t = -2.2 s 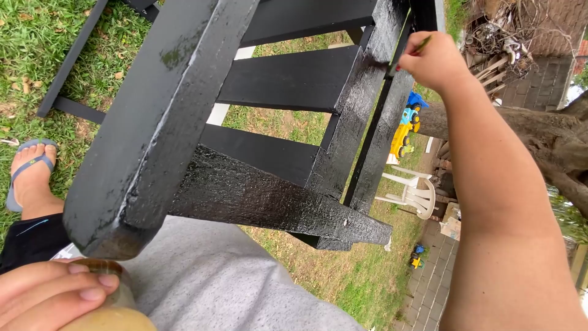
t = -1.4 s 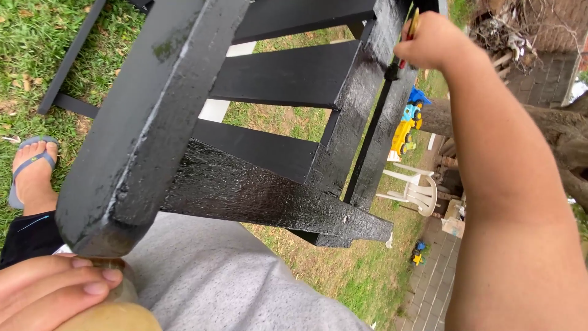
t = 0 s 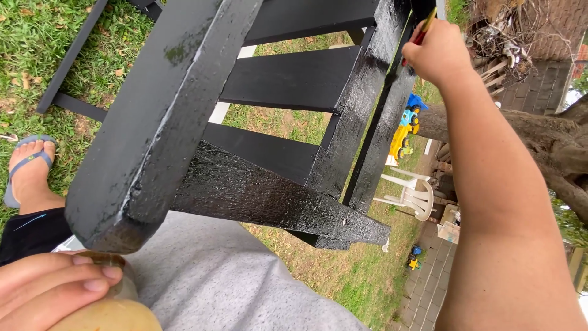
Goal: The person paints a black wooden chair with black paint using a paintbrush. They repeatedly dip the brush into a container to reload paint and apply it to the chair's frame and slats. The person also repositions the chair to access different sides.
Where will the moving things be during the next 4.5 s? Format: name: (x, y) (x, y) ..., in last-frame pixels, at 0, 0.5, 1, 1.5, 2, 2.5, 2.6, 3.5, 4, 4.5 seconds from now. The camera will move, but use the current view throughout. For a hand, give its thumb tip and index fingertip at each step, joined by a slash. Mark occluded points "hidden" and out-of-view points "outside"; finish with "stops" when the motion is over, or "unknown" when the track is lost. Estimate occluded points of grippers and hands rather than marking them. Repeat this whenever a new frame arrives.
red-handled paintbrush: (416, 40) (414, 34) (426, 31) (396, 82) (388, 151) (395, 127) (405, 107) (398, 109) (413, 43) (525, 165)
glass jar of varnish: (110, 294) (103, 299) (106, 298) (110, 300) (80, 301) (46, 312) (42, 315) (57, 310) (75, 312) outside
left hand: (97, 323)/(95, 288) (86, 325)/(87, 290) (93, 327)/(100, 284) (90, 322)/(99, 281) (63, 330)/(60, 284) outside/(31, 305) outside/(21, 311) outside/(42, 311) outside/(66, 311) outside/(60, 325)
right hand: (412, 52)/(414, 56) (408, 46)/(413, 53) (417, 42)/(416, 48) (392, 90)/(401, 97) (383, 157)/(383, 166) (390, 131)/(388, 138) (400, 110)/(399, 116) (393, 116)/(392, 120) (407, 44)/(409, 49) (532, 167)/(535, 172)

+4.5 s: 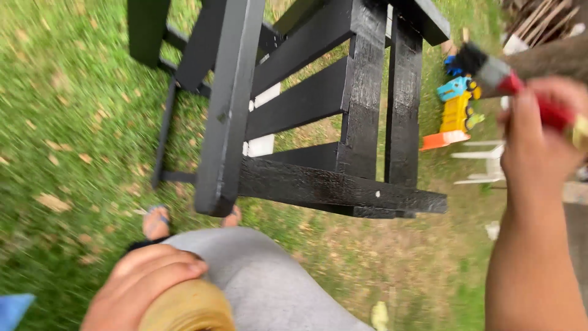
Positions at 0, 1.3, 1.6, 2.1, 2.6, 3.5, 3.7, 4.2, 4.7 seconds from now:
red-handled paintbrush: (519, 90) outside hidden hidden hidden outside outside outside (400, 29)
glass jar of varnish: (188, 308) outside outside hidden hidden outside outside outside outside
left hand: (170, 323)/(202, 270) outside outside unknown
right hand: (526, 88)/(531, 92) outside unknown

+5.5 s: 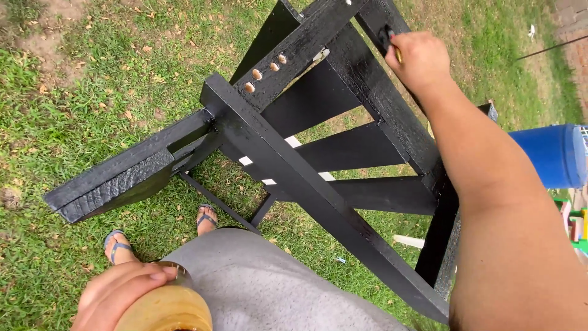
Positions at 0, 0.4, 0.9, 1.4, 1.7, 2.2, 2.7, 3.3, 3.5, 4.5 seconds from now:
red-handled paintbrush: (392, 43) (371, 36) (386, 65) (397, 57) (397, 31) (392, 64) (385, 63) (380, 49) (381, 45) (424, 105)
glass jar of varnish: (167, 302) (170, 292) (164, 286) (169, 283) (167, 285) (169, 282) (167, 286) (173, 290) (170, 292) (175, 283)
left hand: (164, 329)/(166, 273) (154, 305)/(172, 266) (149, 301)/(166, 260) (145, 302)/(173, 258) (136, 310)/(171, 260) (144, 301)/(179, 254) (155, 312)/(176, 257) (150, 316)/(181, 262) (155, 322)/(180, 262) (149, 296)/(180, 257)
right hand: (394, 44)/(398, 55) (371, 36)/(371, 44) (388, 68)/(394, 76) (400, 59)/(402, 70) (399, 33)/(398, 45) (390, 64)/(387, 69) (383, 65)/(390, 72) (380, 53)/(379, 56) (383, 46)/(384, 57) (426, 110)/(433, 118)

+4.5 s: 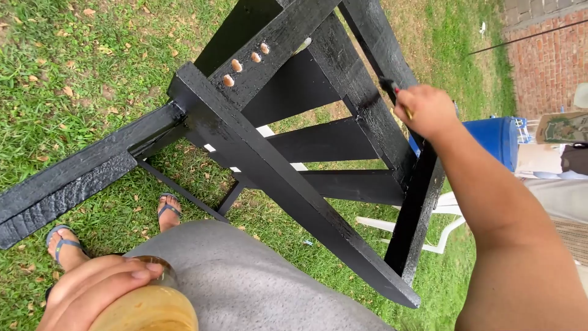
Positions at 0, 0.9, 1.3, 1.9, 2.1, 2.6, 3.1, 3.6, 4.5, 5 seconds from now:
red-handled paintbrush: (398, 96) (405, 123) (467, 129) (439, 119) (401, 115) (380, 72) (384, 85) (383, 83) (425, 193) hidden
glass jar of varnish: (149, 299) (151, 286) (151, 274) (198, 282) (186, 285) (178, 293) (154, 301) (138, 302) hidden hidden
left hand: (120, 321)/(152, 267) (133, 299)/(149, 264) (151, 276)/(140, 252) (218, 309)/(189, 257) (211, 309)/(181, 261) (164, 301)/(162, 271) (140, 321)/(152, 273) outside/(138, 271) unknown
right hand: (400, 101)/(405, 109) (402, 127)/(409, 134) (457, 134)/(466, 126) (449, 135)/(445, 127) (421, 133)/(418, 138) (393, 94)/(392, 101) (402, 121)/(403, 116) (401, 109)/(400, 105) (475, 196)/(436, 148) unknown

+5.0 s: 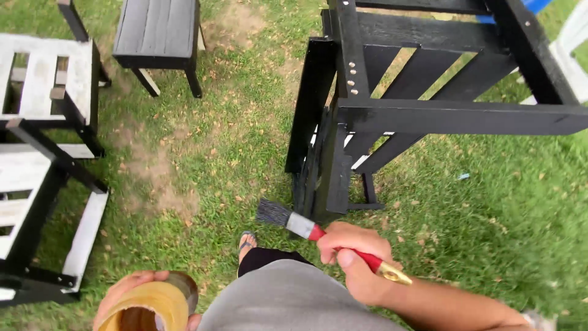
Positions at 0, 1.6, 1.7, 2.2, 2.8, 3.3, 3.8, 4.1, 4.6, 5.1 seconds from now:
red-handled paintbrush: (326, 239) outside outside outside outside outside outside (285, 35) (324, 39) (316, 34)
glass jar of varnish: (149, 303) outside outside outside outside outside outside outside outside outside
left hand: (197, 312)/(152, 275) outside outside outside outside outside outside outside outside outside
right hand: (342, 252)/(322, 262) outside outside outside outside outside outside (283, 43)/(284, 36) (328, 42)/(324, 33) (320, 36)/(315, 28)

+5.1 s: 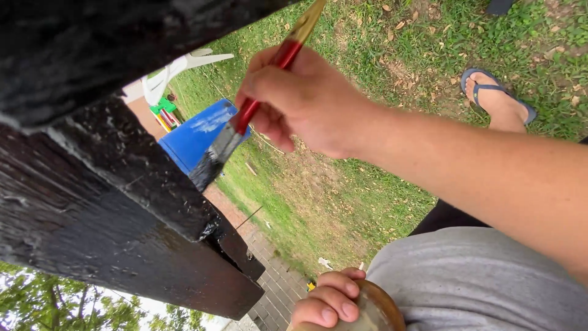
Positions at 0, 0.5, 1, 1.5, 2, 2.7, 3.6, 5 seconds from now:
red-handled paintbrush: (253, 103) (237, 125) (224, 162) (171, 147) (231, 138) (275, 143) hidden hidden
glass jar of varnish: (367, 310) (376, 306) (379, 305) (382, 302) (378, 305) outside outside outside
left hand: (312, 329)/(334, 319) (327, 329)/(339, 320) (336, 328)/(341, 322) (333, 325)/(340, 321) (333, 326)/(335, 322) outside outside outside
right hand: (242, 92)/(246, 120) (225, 112)/(236, 144) (218, 124)/(240, 157) (195, 110)/(209, 145) (224, 104)/(238, 144) (265, 129)/(267, 150) unknown

